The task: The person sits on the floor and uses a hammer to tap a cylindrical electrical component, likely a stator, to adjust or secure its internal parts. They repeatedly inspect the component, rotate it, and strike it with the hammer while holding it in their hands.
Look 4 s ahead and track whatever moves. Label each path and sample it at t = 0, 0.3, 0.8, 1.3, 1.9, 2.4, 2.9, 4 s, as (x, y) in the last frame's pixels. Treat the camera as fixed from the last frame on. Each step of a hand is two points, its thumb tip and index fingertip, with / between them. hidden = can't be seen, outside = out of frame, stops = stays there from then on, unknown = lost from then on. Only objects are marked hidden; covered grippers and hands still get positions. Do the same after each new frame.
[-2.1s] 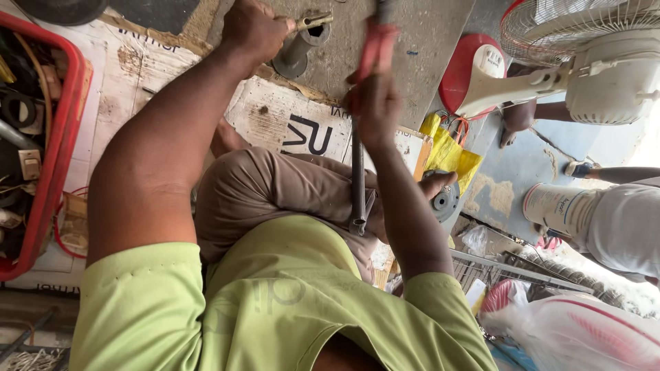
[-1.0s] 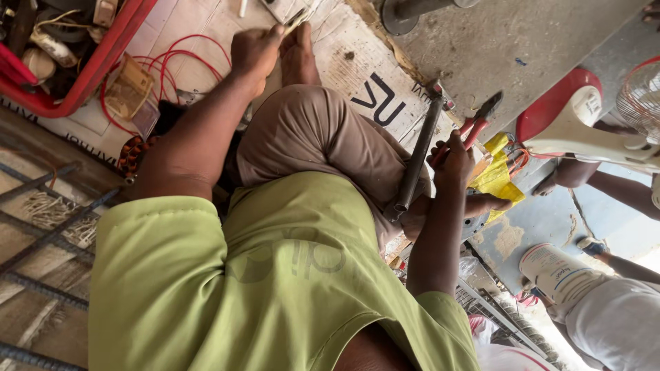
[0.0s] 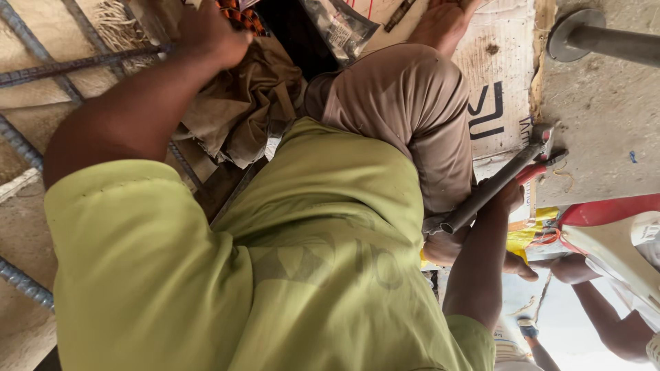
red-handled pliers: (534, 170) (537, 171) (545, 177) (547, 181) (555, 184) (560, 192) stops
fan stator with orange coils: (239, 14) (239, 14) (239, 14) (249, 56) (249, 49) (375, 14) (514, 173) (486, 147)
brown cloth rag: (245, 103) (257, 95) (289, 100) (286, 123) stops
left hand: outside (259, 47)/(190, 27) (299, 119)/(280, 105) (259, 22)/(235, 18) (253, 28)/(233, 46) outside (517, 117)/(494, 113) unknown
right hand: (516, 162)/(503, 165) (518, 161)/(508, 165) (514, 154)/(504, 162) (498, 150)/(500, 161) (499, 152)/(491, 159) (587, 163)/(581, 170) (589, 155)/(546, 72) (496, 138)/(483, 115)

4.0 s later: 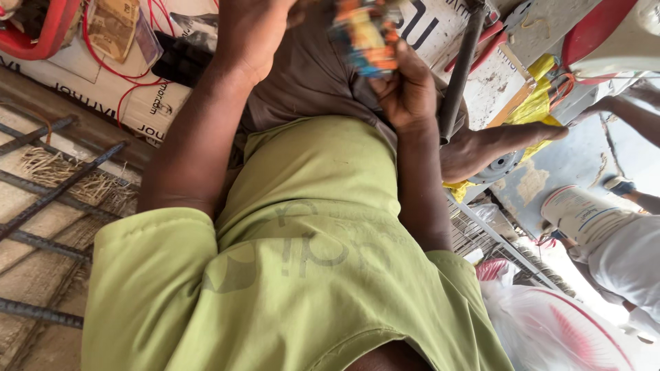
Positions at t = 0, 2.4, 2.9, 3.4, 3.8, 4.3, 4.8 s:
fan stator with orange coils: (365, 36) (523, 38) (454, 39) (460, 59) (462, 62) (463, 61) (487, 71)
right hand: (402, 30)/(381, 19) (475, 63)/(418, 14) (448, 37)/(420, 16) (459, 47)/(433, 26) (467, 51)/(434, 21) (468, 49)/(434, 22) (433, 52)/(402, 30)

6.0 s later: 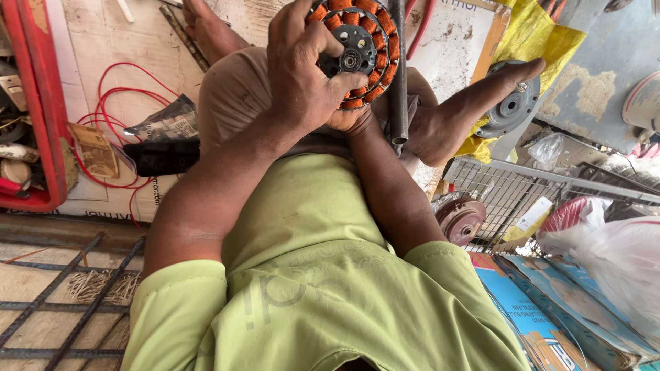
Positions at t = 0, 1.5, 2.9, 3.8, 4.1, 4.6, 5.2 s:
fan stator with orange coils: (351, 54) (279, 14) (284, 13) (293, 20) stops
left hand: (357, 75)/(333, 55) outside outside outside outside outside outside
right hand: (340, 25)/(295, 15) (290, 16)/(302, 12) (309, 12)/(307, 5) (327, 37)/(318, 26) (331, 33)/(323, 23) (325, 30)/(315, 15) (316, 29)/(314, 22)

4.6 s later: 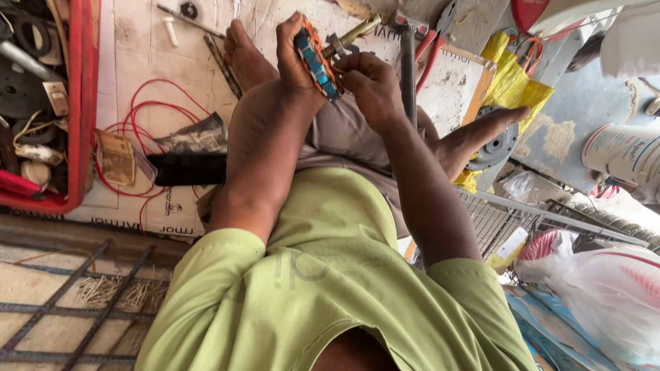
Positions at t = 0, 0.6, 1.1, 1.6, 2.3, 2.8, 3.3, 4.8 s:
fan stator with orange coils: (319, 59) (321, 59) (320, 60) (320, 59) (313, 62) (299, 59) (274, 56) (547, 93)
left hand: outside/(304, 17) (295, 15)/(318, 14) (295, 6)/(314, 22) (290, 5)/(315, 13) (285, 14)/(305, 18) (269, 9)/(262, 13) (236, 12)/(290, 16) outside
right hand: (343, 71)/(335, 58) (336, 70)/(332, 64) (347, 75)/(334, 69) (351, 74)/(341, 63) (340, 70)/(333, 59) (316, 73)/(312, 67) (342, 64)/(340, 30) (604, 123)/(582, 63)

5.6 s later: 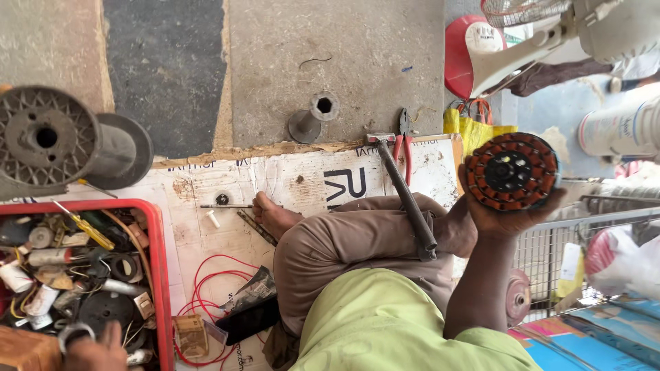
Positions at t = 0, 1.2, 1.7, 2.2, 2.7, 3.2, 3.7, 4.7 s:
fan stator with orange coils: (510, 172) (475, 159) (431, 146) (440, 121) (334, 9) (278, 50) (279, 26) (287, 40)
steel pipe: (76, 340) (263, 203) (367, 158) (370, 127) hidden hidden hidden hidden
left hand: (62, 319)/(75, 315) (241, 188)/(247, 175) (389, 172)/(345, 133) (389, 134)/(373, 105) outside (265, 40)/(287, 26) (315, 29)/(265, 8) (266, 72)/(259, 72)
right hand: (568, 194)/(526, 142) (536, 175)/(477, 128) (490, 158)/(431, 124) (490, 135)/(439, 100) (322, 46)/outside (273, 88)/outside (267, 69)/outside (374, 130)/(391, 105)

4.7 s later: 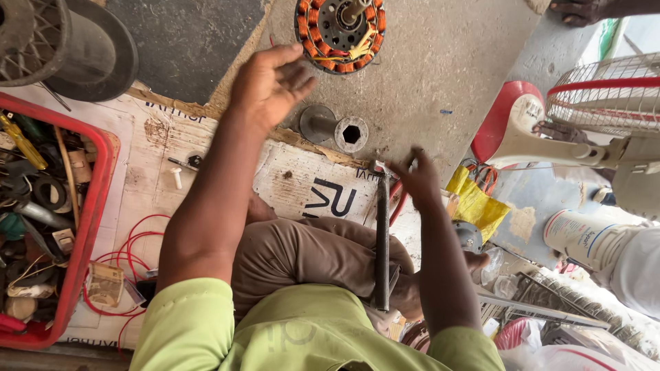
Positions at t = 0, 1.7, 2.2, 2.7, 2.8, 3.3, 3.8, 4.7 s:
metal-handled hammer: (383, 235) (618, 171) (655, 189) (569, 185) outside outside (536, 186) (646, 169)
fan stator with orange coils: (340, 28) (354, 15) (356, 15) stops
left hand: (300, 51)/(292, 47) (372, 75)/outside (375, 71)/outside (377, 83)/outside (373, 72)/outside (375, 78)/outside (381, 79)/outside (377, 74)/outside
right hand: (382, 158)/(410, 138) outside outside (584, 160)/(585, 160) outside outside (546, 154)/(545, 144) outside/(651, 150)

